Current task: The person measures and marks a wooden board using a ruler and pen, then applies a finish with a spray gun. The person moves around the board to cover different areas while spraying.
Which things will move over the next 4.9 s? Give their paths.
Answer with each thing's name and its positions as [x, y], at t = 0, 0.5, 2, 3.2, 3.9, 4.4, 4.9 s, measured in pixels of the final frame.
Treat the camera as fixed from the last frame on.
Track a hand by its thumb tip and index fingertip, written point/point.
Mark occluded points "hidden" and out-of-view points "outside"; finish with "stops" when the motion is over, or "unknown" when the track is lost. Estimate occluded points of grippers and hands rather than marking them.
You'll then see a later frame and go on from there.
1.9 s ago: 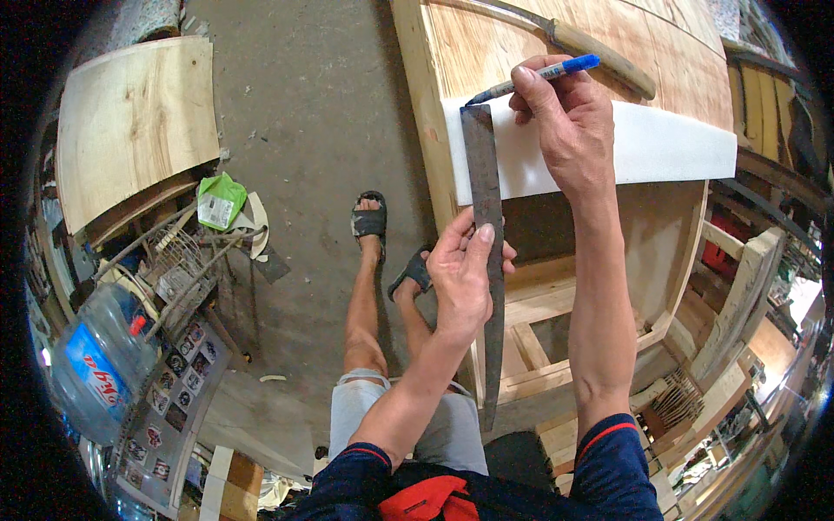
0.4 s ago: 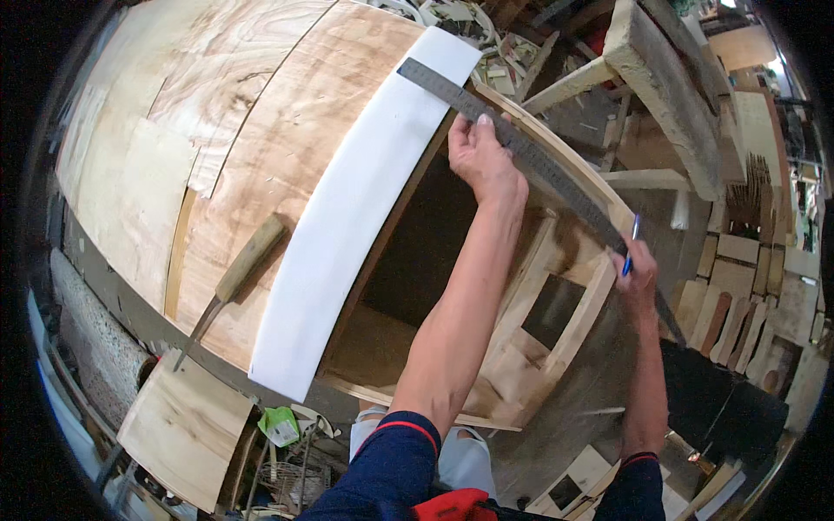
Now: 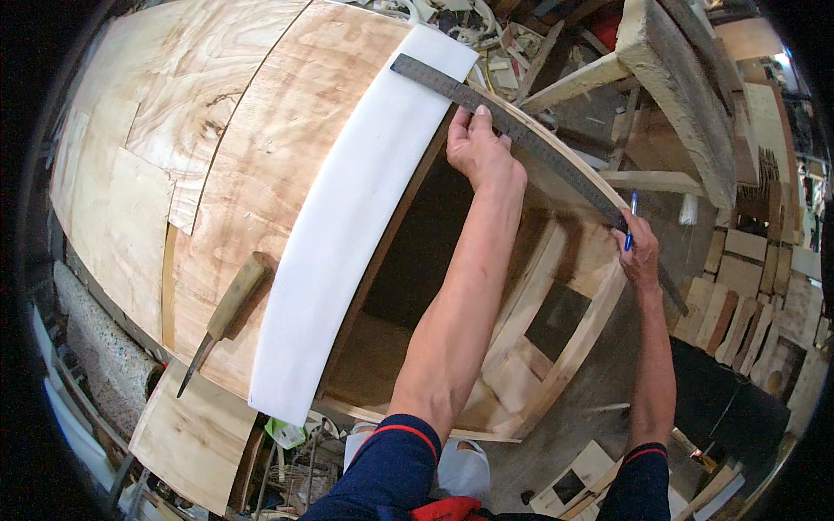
long steel ruler: [556, 162] [548, 162] [537, 143] [435, 306] [225, 247] [151, 275] [124, 264]
blue and white marker pen: [631, 221] [620, 216] [608, 306] [340, 472] [212, 404] [169, 369] [144, 346]
small blue pen cap: hidden hidden hidden hidden hidden [126, 281] [114, 296]
left hand: [483, 106]/[466, 100] [478, 107]/[459, 99] [233, 5]/outside [140, 236]/[151, 227] [176, 266]/[188, 258] [125, 250]/[126, 262] [84, 217]/[84, 221]
right hand: [616, 235]/[623, 210] [608, 229]/[614, 203] [587, 312]/[601, 290] [316, 455]/[344, 456] [193, 392]/[214, 392] [153, 375]/[166, 363] [147, 365]/[143, 345]

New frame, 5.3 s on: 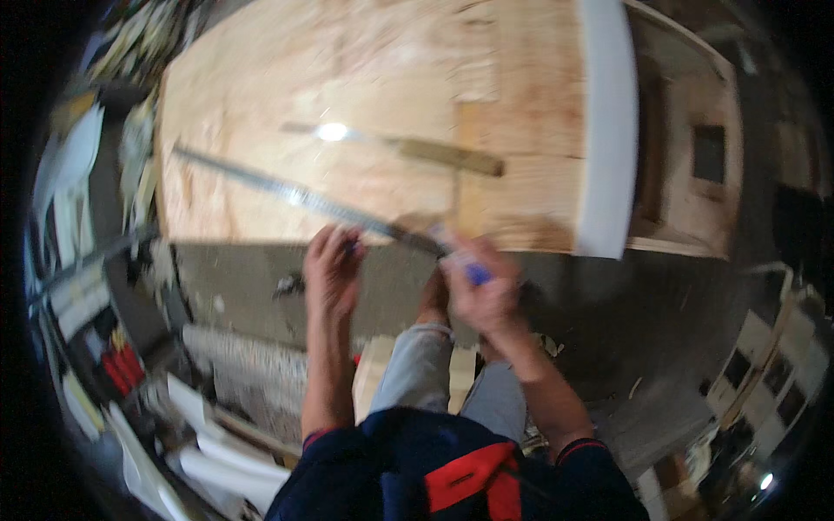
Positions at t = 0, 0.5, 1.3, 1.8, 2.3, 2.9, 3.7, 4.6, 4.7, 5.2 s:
long steel ruler: [332, 208] [339, 217] [339, 217] [339, 217] [339, 217] [339, 217] [339, 217] [339, 217] [339, 217] [296, 205]
blue and white marker pen: [460, 257] [481, 264] [502, 252] [507, 246] [459, 224] [409, 201] [400, 12] outside outside [262, 254]
small blue pen cap: [349, 245] [416, 232] [436, 240] [460, 252] hidden hidden hidden hidden hidden hidden
left hand: [335, 234]/[334, 224] [396, 217]/[399, 218] [425, 229]/[426, 211] [461, 237]/[464, 224] [505, 236]/[496, 242] [395, 205]/[390, 210] [401, 24]/[386, 23] [397, 14]/[378, 18] [391, 9]/[378, 18] [280, 242]/[290, 246]
right hand: [449, 262]/[449, 233] [490, 273]/[485, 254] [520, 253]/[515, 243] [514, 244]/[508, 237] [495, 273]/[499, 268] [580, 223]/[611, 203] [551, 5]/outside [569, 230]/[606, 209] [561, 233]/[597, 210] [446, 273]/[452, 251]

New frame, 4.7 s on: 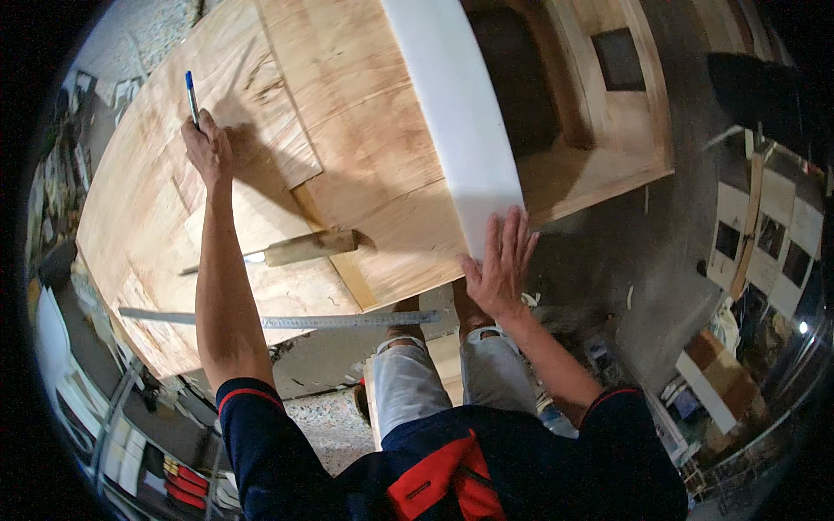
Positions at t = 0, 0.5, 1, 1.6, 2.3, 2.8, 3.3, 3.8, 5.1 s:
long steel ruler: [274, 322] [232, 322] [269, 331] [255, 320] [374, 135] [406, 95] [411, 98] [434, 170] [398, 161]
blue and white marker pen: [193, 100] [231, 365] [218, 347] [206, 351] [338, 171] [389, 87] outside outside outside
long knife with wooden handle: [276, 253] [276, 253] [276, 253] [275, 250] [537, 295] [517, 269] [520, 282] [532, 296] [514, 285]
left hand: [204, 110]/[202, 121] [238, 351]/[247, 348] [218, 325]/[223, 312] [209, 324]/[220, 322] [376, 160]/[388, 162] [399, 104]/[389, 117] outside outside outside
right hand: [459, 259]/[491, 219] [374, 324]/[368, 307] [407, 374]/[397, 357] [320, 258]/[313, 231] [503, 336]/[515, 330] [480, 304]/[496, 296] [482, 310]/[496, 306] [478, 311]/[489, 315] [471, 312]/[486, 314]

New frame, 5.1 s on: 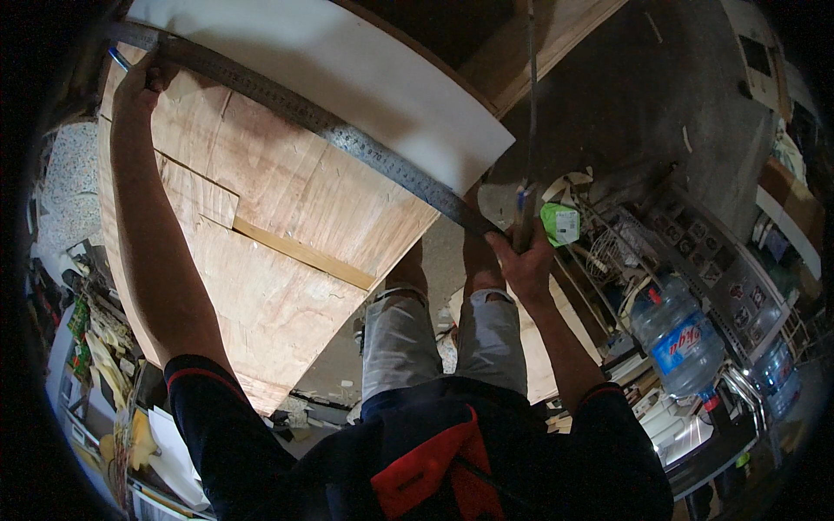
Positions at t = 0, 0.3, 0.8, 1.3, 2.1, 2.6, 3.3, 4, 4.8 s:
long steel ruler: [326, 126] [327, 125] [290, 78] [272, 75] [287, 73] [303, 80] stops
blue and white marker pen: [123, 61] [124, 61] [147, 43] [139, 49] [143, 48] stops
long knife with wooden handle: [528, 182] [530, 183] [545, 183] [539, 173] [414, 82] [200, 51] [209, 38] [197, 41] [196, 47]
left hand: [152, 47]/[158, 51] [156, 46]/[156, 56] [181, 36]/[186, 42] [176, 40]/[174, 48] stops
right hand: [490, 236]/[512, 229] [492, 235]/[513, 223] [506, 234]/[527, 210] [508, 228]/[524, 217] [437, 172]/[453, 125] [241, 92]/[245, 40] [245, 59]/[260, 47] [229, 59]/[248, 57] [229, 65]/[249, 60]

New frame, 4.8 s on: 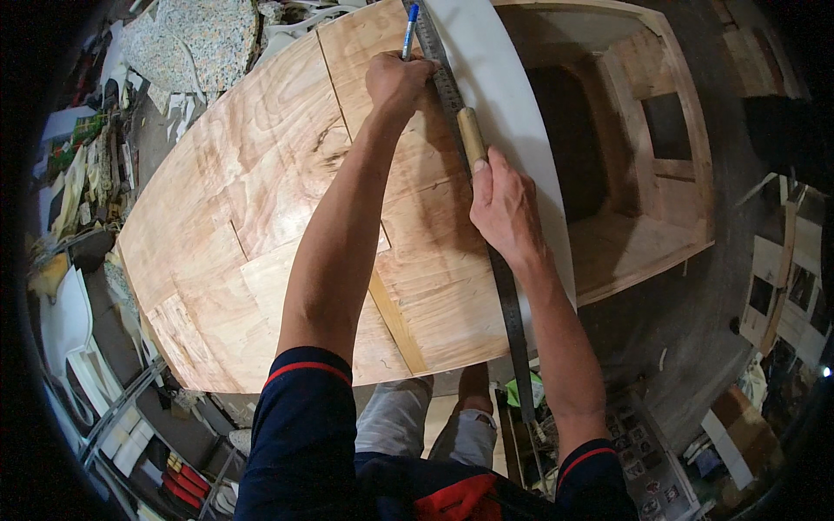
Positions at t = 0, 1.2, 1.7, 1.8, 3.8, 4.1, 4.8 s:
long steel ruler: [480, 202] [482, 208] [493, 239] [495, 242] hidden hidden [367, 294]
blue and white marker pen: [409, 33] [404, 55] hidden hidden hidden hidden [220, 185]
long knife with wooden handle: [465, 113] [486, 159] [523, 279] [526, 292] [533, 396] [532, 411] [588, 399]
left hand: [434, 63]/[423, 70] [428, 67]/[415, 72] [426, 48]/[418, 56] [424, 47]/[417, 55] unknown
right hand: [481, 161]/[485, 166] [503, 212]/[505, 217] [537, 327]/[540, 310] [536, 339]/[540, 321] [539, 424]/[544, 405] [537, 441]/[544, 421] [559, 415]/[559, 413]

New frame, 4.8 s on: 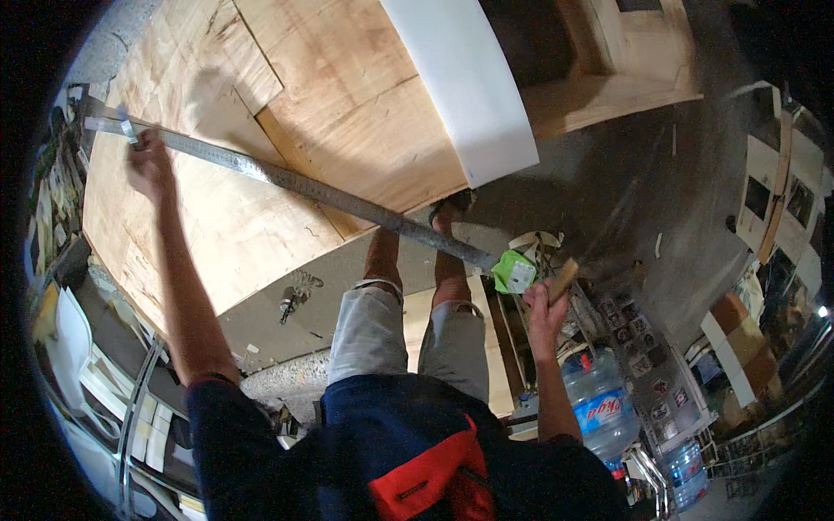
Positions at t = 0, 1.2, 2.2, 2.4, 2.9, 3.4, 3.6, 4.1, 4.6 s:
long steel ruler: [293, 182] [261, 177] stops
blue and white marker pen: [128, 125] [218, 36] hidden outside outside outside [138, 49] [407, 449] [413, 378]
long knife with wooden handle: [572, 264] [568, 237] [576, 227] [565, 214] [556, 231] [562, 232] [562, 221] [415, 202] [382, 261]
thin white foam strip: hidden [349, 56] hidden outside outside outside [317, 216] [375, 454] [399, 351]
left hand: [154, 140]/[151, 141] [260, 54]/[268, 59] unknown
right hand: [540, 287]/[540, 285] [548, 266]/[552, 262] [549, 255]/[552, 253] [549, 249]/[553, 246] [536, 262]/[541, 260] [538, 262]/[540, 258] [539, 253]/[546, 250] [430, 235]/[445, 214] [387, 280]/[399, 262]

